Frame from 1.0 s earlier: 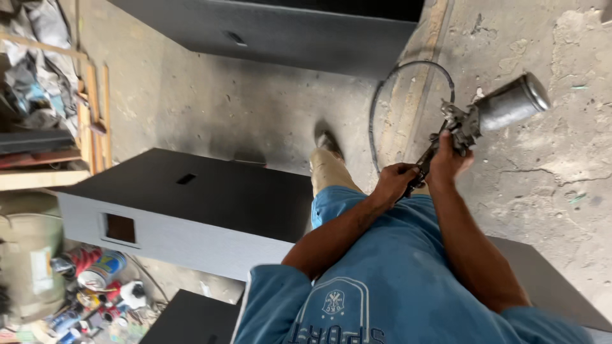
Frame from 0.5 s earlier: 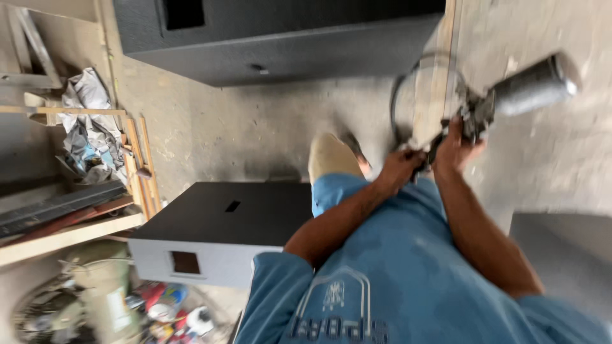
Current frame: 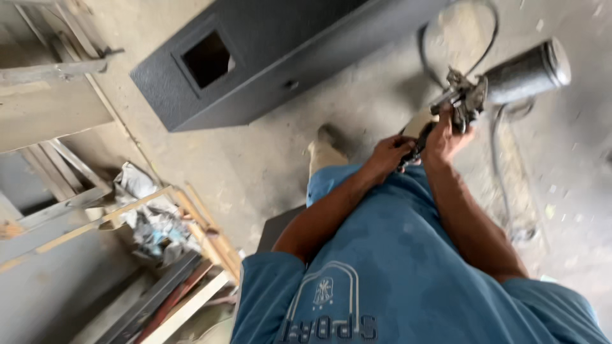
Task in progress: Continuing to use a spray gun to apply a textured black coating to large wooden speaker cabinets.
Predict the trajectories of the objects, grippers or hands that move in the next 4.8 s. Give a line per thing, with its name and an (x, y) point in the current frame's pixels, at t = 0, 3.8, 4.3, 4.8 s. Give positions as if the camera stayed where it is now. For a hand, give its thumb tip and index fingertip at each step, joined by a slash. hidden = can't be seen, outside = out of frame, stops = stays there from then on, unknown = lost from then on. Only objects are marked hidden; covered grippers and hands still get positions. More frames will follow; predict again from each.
black air hose: (423, 40) hidden hidden (241, 169)
left hand: (419, 147)/(420, 148) outside unknown

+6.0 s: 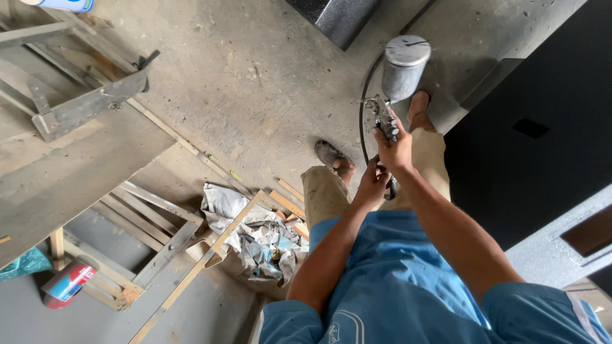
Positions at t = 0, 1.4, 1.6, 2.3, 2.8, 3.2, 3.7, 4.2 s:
metal spray gun with paint cup: (390, 103) outside outside outside outside outside (405, 45) (407, 25)
black air hose: (365, 88) outside outside outside outside (396, 36) (375, 85) (383, 67)
left hand: (389, 174)/(387, 157) outside outside outside outside (535, 48)/(526, 37) (458, 105)/(449, 98) (463, 87)/(453, 82)
right hand: (378, 134)/(388, 114) outside outside unknown

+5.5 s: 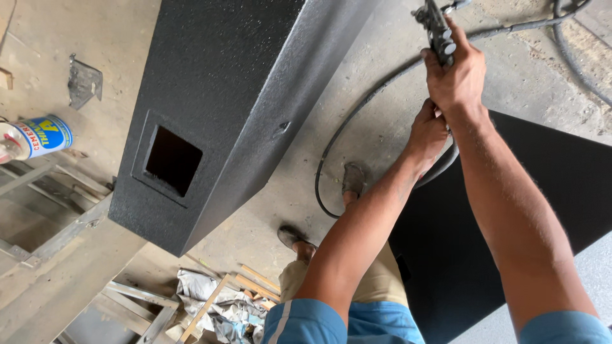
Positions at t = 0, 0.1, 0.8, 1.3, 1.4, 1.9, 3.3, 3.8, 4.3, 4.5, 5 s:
metal spray gun with paint cup: (440, 21) (448, 10) (370, 121) (288, 223) (274, 237) (268, 225) outside (406, 47) (278, 202) (245, 237) (238, 236)
black air hose: (339, 129) (342, 128) (304, 170) (318, 163) (309, 176) (316, 174) (356, 84) (318, 131) (332, 151) (308, 170) (317, 162)
left hand: (453, 120)/(457, 108) (458, 113)/(464, 100) (414, 193)/(408, 174) (347, 264)/(341, 246) (335, 272)/(330, 252) (336, 259)/(328, 235) (550, 59)/(557, 37) (491, 147)/(474, 127) (359, 229)/(362, 212) (324, 249)/(332, 228) (320, 250)/(322, 227)
right hand: (429, 57)/(447, 21) (439, 43)/(461, 5) (372, 160)/(375, 132) (302, 252)/(297, 230) (289, 264)/(282, 244) (288, 251)/(277, 231) outside (415, 102)/(418, 61) (301, 230)/(291, 205) (273, 261)/(258, 242) (269, 260)/(252, 242)

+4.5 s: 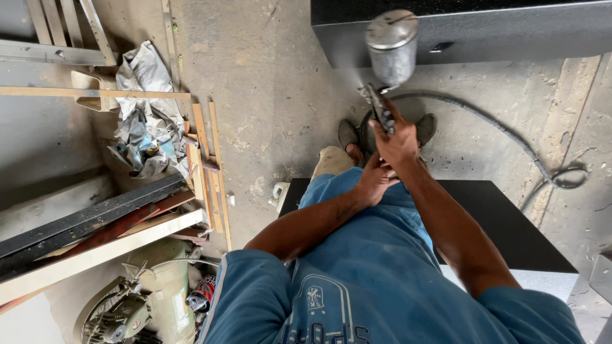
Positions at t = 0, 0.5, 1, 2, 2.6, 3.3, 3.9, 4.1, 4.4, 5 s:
metal spray gun with paint cup: (382, 90) (389, 83) (565, 94) outside (493, 82) (373, 68) outside outside outside (543, 71)
black air hose: (454, 102) (476, 104) (479, 89) (540, 89) (520, 105) (473, 98) (506, 86) (540, 86) (543, 83) (565, 105)
left hand: (392, 155)/(398, 151) (396, 153)/(399, 144) (514, 181)/(511, 172) outside (469, 175)/(471, 158) (390, 155)/(391, 137) (552, 188)/(554, 172) outside/(611, 172) outside (490, 175)/(496, 158)
right hand: (373, 125)/(385, 102) (380, 121)/(393, 97) (528, 126)/(557, 107) outside (470, 123)/(495, 97) (368, 112)/(379, 83) (583, 123)/outside outside outside (499, 116)/(536, 95)

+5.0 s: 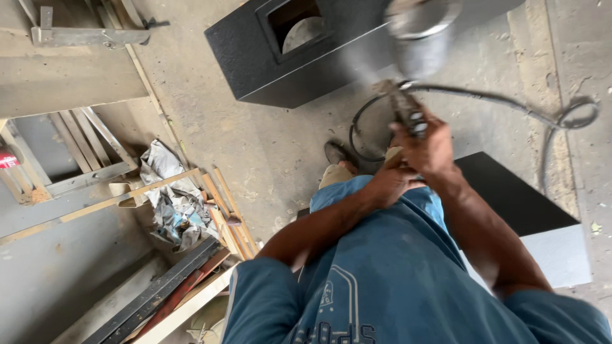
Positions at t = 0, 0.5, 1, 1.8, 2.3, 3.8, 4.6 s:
metal spray gun with paint cup: (407, 84) (307, 118) (513, 61) (533, 265) (333, 341) (507, 333) (485, 317)
black air hose: (459, 92) (415, 90) (538, 86) (494, 141) (433, 191) (563, 155) (561, 180)
left hand: (426, 171)/(430, 152) (345, 176)/(352, 163) (459, 145)/(459, 131) (422, 216)/(427, 213) (290, 266)/(293, 265) (433, 252)/(430, 254) (424, 244)/(423, 241)
right hand: (394, 128)/(412, 103) (314, 151)/(312, 124) (471, 96)/(504, 71) (508, 241)/(505, 244) (331, 318)/(328, 320) (504, 308)/(498, 313) (484, 291)/(479, 311)

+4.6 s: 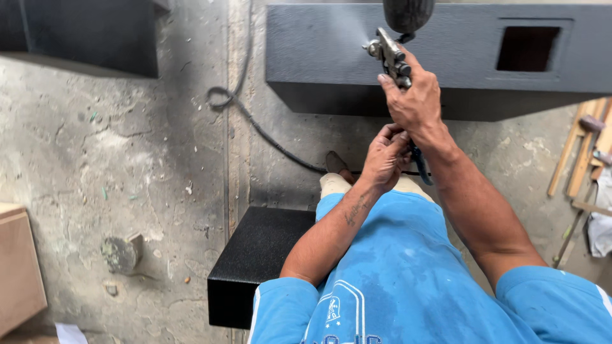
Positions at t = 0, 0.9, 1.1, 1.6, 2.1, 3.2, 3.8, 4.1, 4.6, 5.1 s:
metal spray gun with paint cup: (397, 46) outside outside (517, 85) (319, 69) (519, 95) outside outside (449, 102) (283, 107)
black air hose: (285, 153) (371, 163) (365, 165) (307, 157) (258, 157) (315, 150) (361, 160) (340, 155) (291, 153) (268, 149)
left hand: (409, 138)/(405, 133) outside outside (479, 176)/(476, 170) (350, 154)/(348, 147) (481, 187)/(479, 180) (599, 212)/(598, 208) (582, 218)/(580, 213) (437, 196)/(435, 184) (336, 183)/(332, 170)
right hand: (383, 82)/(397, 51) outside outside (485, 116)/(509, 95) (315, 105)/(321, 77) (491, 128)/(516, 105) outside outside (429, 139)/(448, 113) (292, 146)/(292, 117)

